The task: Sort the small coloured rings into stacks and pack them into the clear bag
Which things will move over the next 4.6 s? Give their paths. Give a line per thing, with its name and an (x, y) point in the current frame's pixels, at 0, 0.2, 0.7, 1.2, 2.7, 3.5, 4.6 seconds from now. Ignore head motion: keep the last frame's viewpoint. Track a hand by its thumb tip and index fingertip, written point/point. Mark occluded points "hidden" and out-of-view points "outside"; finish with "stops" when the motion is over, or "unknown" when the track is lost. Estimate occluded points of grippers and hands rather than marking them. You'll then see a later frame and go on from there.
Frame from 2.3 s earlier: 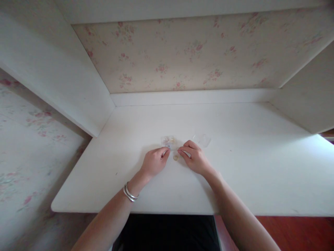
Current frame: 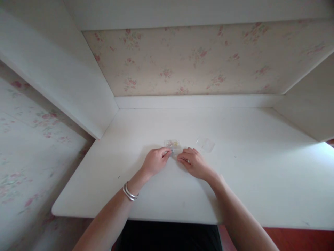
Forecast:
small yellow ring: (176, 158) (175, 144) (175, 144) (175, 144) (175, 144) (175, 144) hidden
left hand: (170, 152)/(172, 153) (172, 155)/(174, 156) (175, 161)/(176, 163) (184, 163)/(185, 161) (177, 157)/(178, 159) (183, 166)/(183, 167) (166, 148)/(167, 143)
right hand: (180, 159)/(178, 162) (182, 148)/(180, 150) (186, 143)/(184, 144) (192, 156)/(189, 158) (187, 156)/(184, 157) (188, 149)/(184, 150) (205, 143)/(204, 141)

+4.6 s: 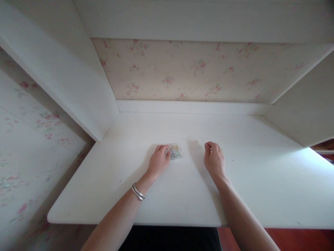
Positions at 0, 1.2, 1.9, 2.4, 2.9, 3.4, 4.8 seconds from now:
clear plastic box base: (174, 151) (177, 156) (176, 156) (176, 156) (176, 156) (177, 156) (241, 135)
clear plastic lid: (206, 145) (177, 153) (177, 154) (177, 154) (176, 154) (177, 154) (241, 134)
left hand: (169, 152)/(169, 147) (178, 167)/(173, 146) (177, 160)/(174, 147) (177, 160)/(177, 147) (176, 160)/(177, 148) (175, 155)/(173, 145) (164, 153)/(168, 154)
right hand: (206, 146)/(205, 144) (187, 150)/(182, 147) (183, 151)/(180, 146) (182, 151)/(180, 147) (183, 152)/(178, 149) (186, 150)/(182, 145) (237, 138)/(244, 132)

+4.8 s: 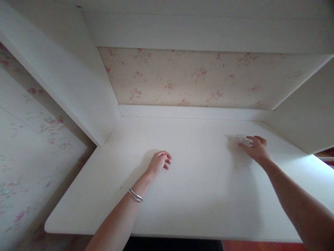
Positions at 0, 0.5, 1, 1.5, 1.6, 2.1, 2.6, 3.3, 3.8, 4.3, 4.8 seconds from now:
left hand: (167, 159)/(171, 160) (166, 163)/(171, 163) (169, 163)/(170, 168) (172, 162)/(177, 167) (172, 163)/(177, 168) (172, 165)/(176, 172) (171, 165)/(175, 172) (170, 164)/(173, 171) (170, 165)/(173, 171) (171, 164)/(177, 167) (171, 164)/(178, 167)
right hand: (240, 144)/(246, 138) (236, 142)/(243, 135) (171, 157)/(172, 164) (172, 159)/(171, 159) (172, 159)/(171, 161) (173, 158)/(173, 166) (174, 157)/(173, 166) (174, 157)/(169, 159) (174, 158)/(169, 160) (171, 160)/(168, 161) unknown

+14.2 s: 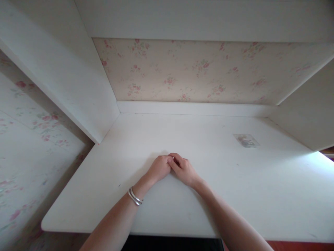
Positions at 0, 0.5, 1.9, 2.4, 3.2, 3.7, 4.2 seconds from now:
clear plastic box base: (246, 141) (246, 141) (245, 140) (226, 132) (172, 145) (178, 148) (157, 128)
clear plastic lid: (246, 140) (246, 140) (245, 139) (226, 131) (172, 142) (188, 140) (192, 141)
left hand: (171, 162)/(178, 164) (171, 162)/(178, 164) (167, 164)/(173, 168) (169, 162)/(174, 164) (175, 151)/(175, 146) (172, 147)/(175, 146) (155, 128)/(153, 129)
right hand: (170, 160)/(167, 158) (170, 160)/(167, 159) (237, 139)/(249, 135) (222, 134)/(226, 129) (176, 156)/(173, 146) (188, 147)/(183, 141) (187, 146)/(182, 143)

